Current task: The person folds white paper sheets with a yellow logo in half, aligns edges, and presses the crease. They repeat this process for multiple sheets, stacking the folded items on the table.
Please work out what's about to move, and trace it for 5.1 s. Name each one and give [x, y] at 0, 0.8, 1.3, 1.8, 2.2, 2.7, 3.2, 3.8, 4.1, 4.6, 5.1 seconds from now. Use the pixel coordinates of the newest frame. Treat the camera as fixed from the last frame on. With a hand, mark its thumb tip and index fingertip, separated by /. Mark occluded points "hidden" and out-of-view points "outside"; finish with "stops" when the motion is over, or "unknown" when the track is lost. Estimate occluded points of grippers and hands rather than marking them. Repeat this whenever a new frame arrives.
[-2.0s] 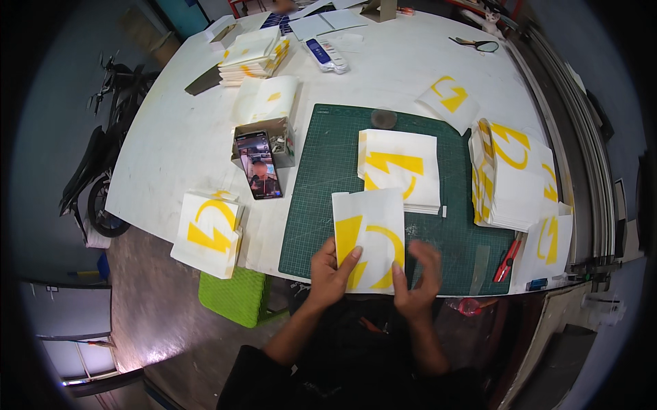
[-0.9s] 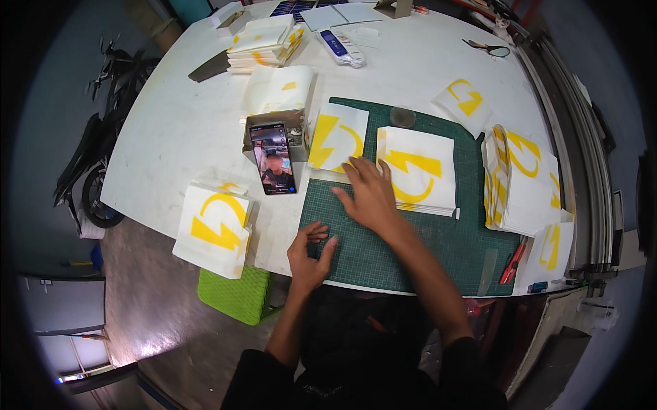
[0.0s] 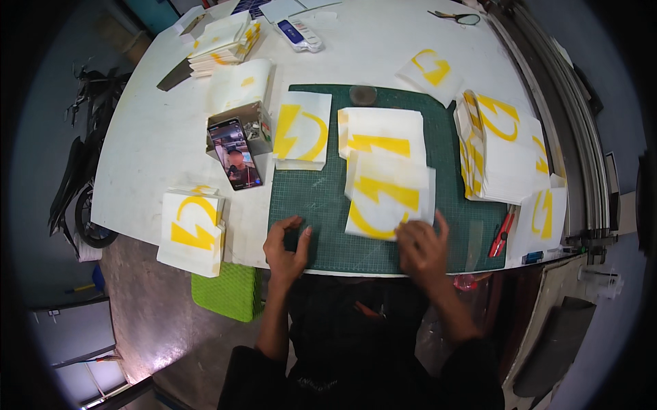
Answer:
white paper sheet with yellow logo: [390, 197] [384, 228] [389, 232] [388, 238] [389, 228] [384, 230] [381, 248] [384, 236] [384, 240] [370, 260] [359, 266]
left hand: [308, 230]/[297, 218] [346, 246]/[337, 234] [345, 242]/[344, 235] [337, 247]/[338, 248] [359, 249]/[337, 217] [352, 250]/[338, 221] [337, 259]/[335, 225] [346, 258]/[330, 223] [343, 264]/[332, 226] [328, 259]/[308, 235] [311, 251]/[301, 231]
right hand: [403, 240]/[399, 231] [413, 248]/[423, 247] [424, 247]/[431, 251] [420, 267]/[446, 232] [406, 254]/[435, 228] [407, 252]/[431, 230] [408, 267]/[416, 246] [401, 263]/[423, 244] [405, 268]/[422, 251] [359, 293]/[367, 281] [378, 319]/[396, 283]

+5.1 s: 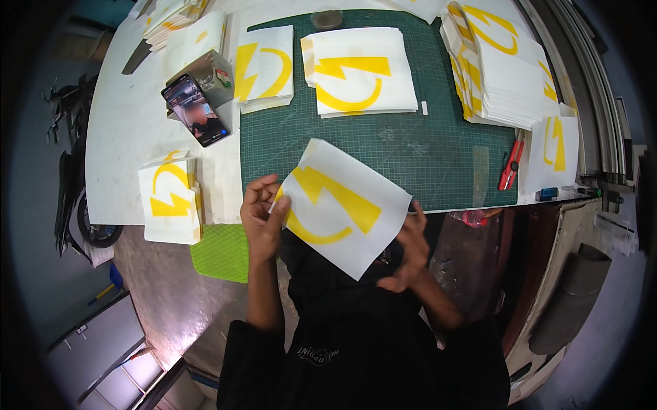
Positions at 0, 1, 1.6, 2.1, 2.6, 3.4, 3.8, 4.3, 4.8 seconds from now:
white paper sheet with yellow logo: [343, 208] [378, 122] [369, 149] [368, 156] stops
left hand: [288, 198]/[275, 177] [315, 158]/[299, 135] [325, 169]/[325, 167] [327, 181]/[324, 180] [328, 180]/[305, 161] [356, 214]/[356, 192] [358, 217]/[357, 194] stops
right hand: [373, 268]/[389, 224] [414, 157]/[417, 154] [416, 164]/[416, 162] [405, 182]/[407, 180] [405, 177]/[416, 166] [385, 211]/[381, 191] stops

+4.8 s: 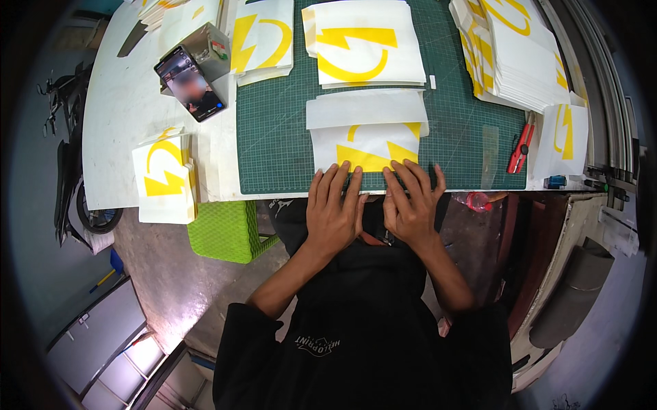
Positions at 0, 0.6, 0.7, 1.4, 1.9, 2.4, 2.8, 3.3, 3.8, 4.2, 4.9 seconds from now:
stack of white sheets with yellow logo: [365, 43] [365, 43] [365, 43] [365, 43] [365, 43] [365, 43] [365, 43] [362, 39] [360, 32] [357, 20] [357, 20]
left hand: [361, 196]/[359, 170] [345, 198]/[338, 172] [338, 198]/[329, 172] [357, 201]/[335, 171] [385, 210]/[365, 170] [379, 209]/[363, 171] [384, 215]/[364, 172] stops
right hand: [390, 193]/[387, 171] [390, 191]/[388, 171] [390, 191]/[388, 171] [407, 189]/[414, 172] [398, 193]/[411, 172] [339, 175]/[354, 130] [397, 121]/[415, 98] [389, 93]/[385, 57] [388, 74]/[376, 43] [364, 142]/[371, 106] [429, 107]/[429, 71]

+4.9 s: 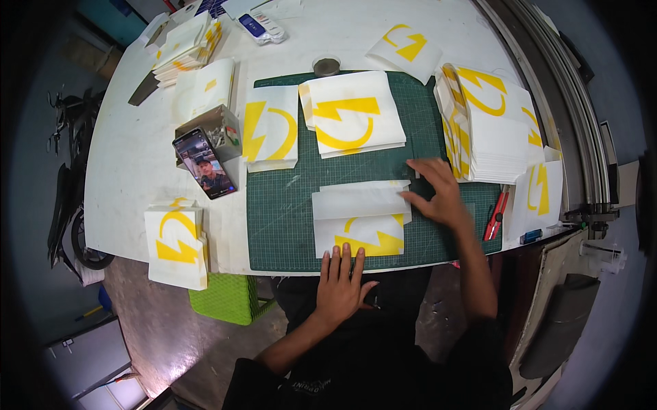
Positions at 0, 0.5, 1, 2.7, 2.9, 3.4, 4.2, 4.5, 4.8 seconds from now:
right hand: [412, 193]/[412, 162] [393, 178]/[389, 170] [390, 170]/[394, 164] [418, 173]/[390, 150] [421, 167]/[398, 149] [368, 252]/[380, 215] [322, 228]/[335, 178] [319, 221]/[335, 173] [335, 278]/[344, 231]

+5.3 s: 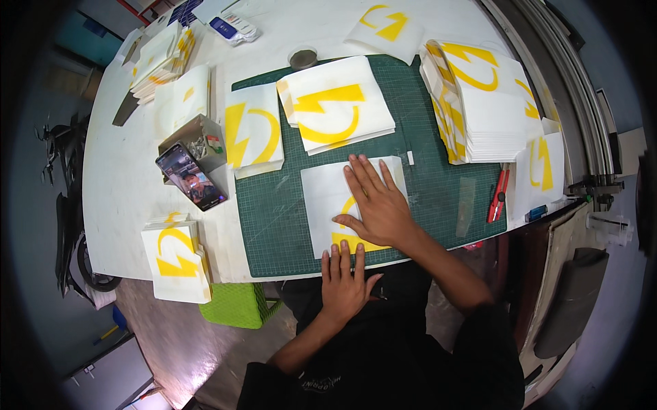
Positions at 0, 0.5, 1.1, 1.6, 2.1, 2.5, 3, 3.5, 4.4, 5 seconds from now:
white paper sheet with yellow logo: [354, 206] [355, 207] [353, 208] [356, 208] [356, 207] [356, 207] [356, 208] [364, 215] [357, 215] [355, 186]
left hand: [379, 275]/[361, 247] [371, 276]/[344, 243] [346, 205]/[318, 165] [345, 204]/[322, 165] [345, 201]/[321, 164] [346, 204]/[323, 167] [337, 218]/[309, 188] [321, 228]/[296, 209] [307, 228]/[282, 197] [324, 225]/[290, 196]
right hand: [336, 220]/[350, 168] [335, 216]/[350, 168] [344, 215]/[350, 170] [340, 217]/[346, 172] [346, 235]/[356, 193] [372, 272]/[385, 230] [384, 256]/[399, 220] [398, 218]/[413, 199] [394, 236]/[415, 196] [391, 220]/[408, 185]

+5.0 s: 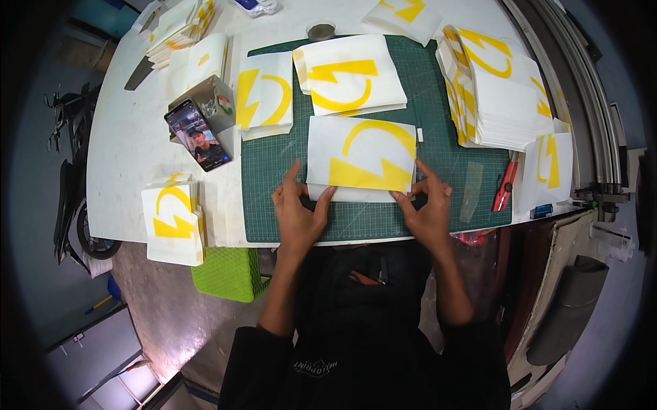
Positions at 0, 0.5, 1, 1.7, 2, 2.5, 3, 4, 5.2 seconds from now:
white paper sheet with yellow logo: [361, 158] [371, 151] [367, 175] [367, 176] [367, 182] [369, 187] stops
left hand: [327, 197]/[295, 163] [345, 186]/[308, 144] [336, 212]/[321, 183] [357, 208]/[356, 185] [354, 218]/[355, 205] [341, 229]/[355, 212] [337, 231]/[353, 212] [345, 236]/[351, 213] [392, 252]/[370, 207]
right hand: [395, 196]/[415, 163] [389, 193]/[399, 151] [400, 209]/[425, 173] [384, 208]/[381, 179] [387, 215]/[383, 198] [393, 223]/[389, 209] [389, 231]/[388, 209] unknown

